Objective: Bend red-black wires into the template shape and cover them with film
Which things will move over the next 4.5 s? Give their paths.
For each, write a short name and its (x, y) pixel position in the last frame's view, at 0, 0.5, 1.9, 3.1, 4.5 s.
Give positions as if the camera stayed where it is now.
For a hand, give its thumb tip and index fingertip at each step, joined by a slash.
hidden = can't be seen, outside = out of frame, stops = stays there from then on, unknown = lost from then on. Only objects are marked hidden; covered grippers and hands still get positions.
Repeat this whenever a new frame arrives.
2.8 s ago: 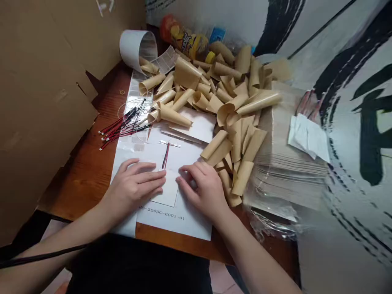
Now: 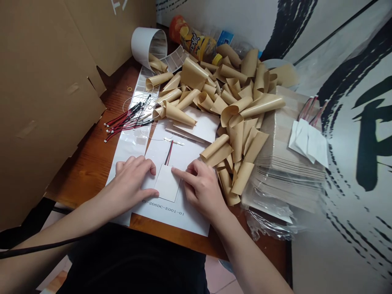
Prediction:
left hand: (158, 190)/(152, 178) (158, 180)/(155, 165) (166, 180)/(157, 164) (178, 144)/(184, 138) (182, 148)/(179, 138)
right hand: (185, 176)/(171, 170) (185, 177)/(170, 168) (186, 177)/(171, 169) (181, 174)/(175, 168) (171, 171)/(168, 166)

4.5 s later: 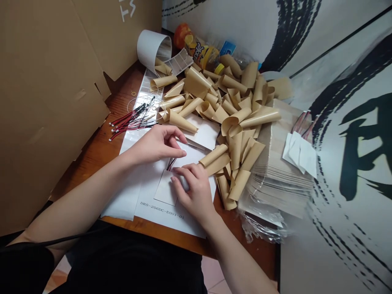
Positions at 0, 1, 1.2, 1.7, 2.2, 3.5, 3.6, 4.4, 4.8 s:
white film pad with red-black wires: (167, 187) (166, 189) (166, 190) (166, 191) (170, 193) (182, 153) (184, 154) (203, 164) (324, 161)
left hand: (186, 155)/(184, 145) (171, 183)/(174, 166) (168, 182)/(171, 171) (172, 184)/(164, 182) (176, 187)/(165, 183) (190, 148)/(182, 148) (192, 146)/(185, 150) (198, 158)/(206, 139) (187, 139)/(189, 137)
right hand: (175, 176)/(172, 171) (172, 173)/(172, 178) (171, 174)/(172, 179) (175, 177)/(175, 181) (179, 178)/(179, 183) (175, 163)/(172, 169) (175, 163)/(173, 171) (203, 173)/(199, 182) (336, 164)/(332, 179)

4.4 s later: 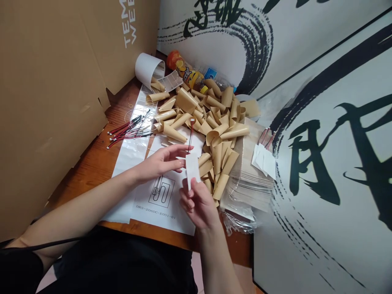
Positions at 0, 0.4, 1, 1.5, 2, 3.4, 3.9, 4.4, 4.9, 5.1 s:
white film pad with red-black wires: (192, 170) (276, 168) (269, 160) stops
left hand: (189, 165)/(194, 150) (180, 150)/(180, 147) (165, 131)/(167, 129) (159, 134)/(163, 131) (165, 141)/(168, 141) (167, 161)/(156, 170) (162, 178)/(164, 171) (160, 186)/(163, 176) stops
right hand: (193, 177)/(189, 185) (283, 169)/(282, 180) (283, 167)/(277, 181) (188, 153)/(188, 145) (192, 150)/(185, 150) (179, 193)/(181, 194) (175, 192)/(178, 194) stops

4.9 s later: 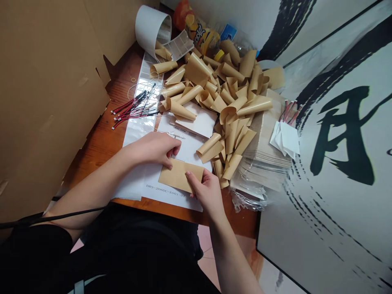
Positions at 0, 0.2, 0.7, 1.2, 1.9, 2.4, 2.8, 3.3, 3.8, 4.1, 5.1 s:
left hand: (168, 165)/(171, 156) (168, 165)/(171, 156) (168, 164)/(171, 158) (169, 163)/(170, 159) (177, 162)/(176, 165) (172, 177)/(179, 169) (163, 174)/(173, 170) (163, 175)/(169, 169) (161, 177)/(169, 165) (161, 177)/(169, 167) (162, 176)/(169, 169)
right hand: (186, 170)/(188, 174) (186, 170)/(188, 173) (186, 170)/(187, 173) (186, 169)/(186, 173) (188, 170)/(190, 177) (191, 170)/(195, 184) (186, 178)/(180, 171) (169, 179)/(176, 159) (169, 179)/(180, 158) (170, 178)/(179, 159) (169, 181)/(177, 162)

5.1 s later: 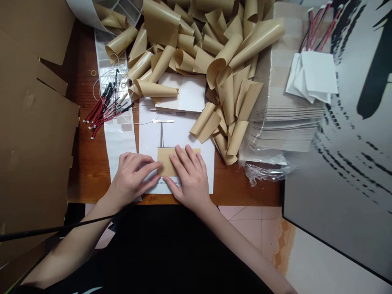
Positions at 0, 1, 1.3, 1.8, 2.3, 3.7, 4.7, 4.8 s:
left hand: (157, 173)/(160, 165) (157, 173)/(164, 170) (159, 175)/(163, 170) (158, 171)/(162, 171) (159, 172)/(160, 172) (156, 172)/(157, 174) stops
right hand: (166, 175)/(169, 154) (166, 174)/(168, 153) (166, 175)/(169, 153) (166, 173)/(169, 153) (167, 174)/(163, 175) (163, 172)/(159, 175) stops

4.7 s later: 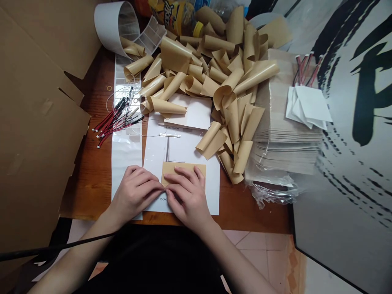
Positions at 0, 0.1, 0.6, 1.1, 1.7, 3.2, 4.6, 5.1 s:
tan backing paper sheet: (183, 175) (183, 175) (184, 175) (184, 175) (183, 176) (183, 174) (189, 173) (220, 183)
left hand: (163, 187)/(163, 188) (162, 187)/(163, 188) (163, 187)/(163, 189) (161, 188)/(164, 192) (162, 190)/(162, 194) (159, 190)/(159, 196) (162, 185)/(167, 174) (162, 185)/(165, 173)
right hand: (169, 188)/(164, 191) (169, 188)/(164, 191) (169, 187)/(165, 190) (169, 187)/(166, 191) (170, 188)/(167, 192) (181, 186)/(178, 189) (193, 183)/(191, 194) (238, 200)/(236, 218)

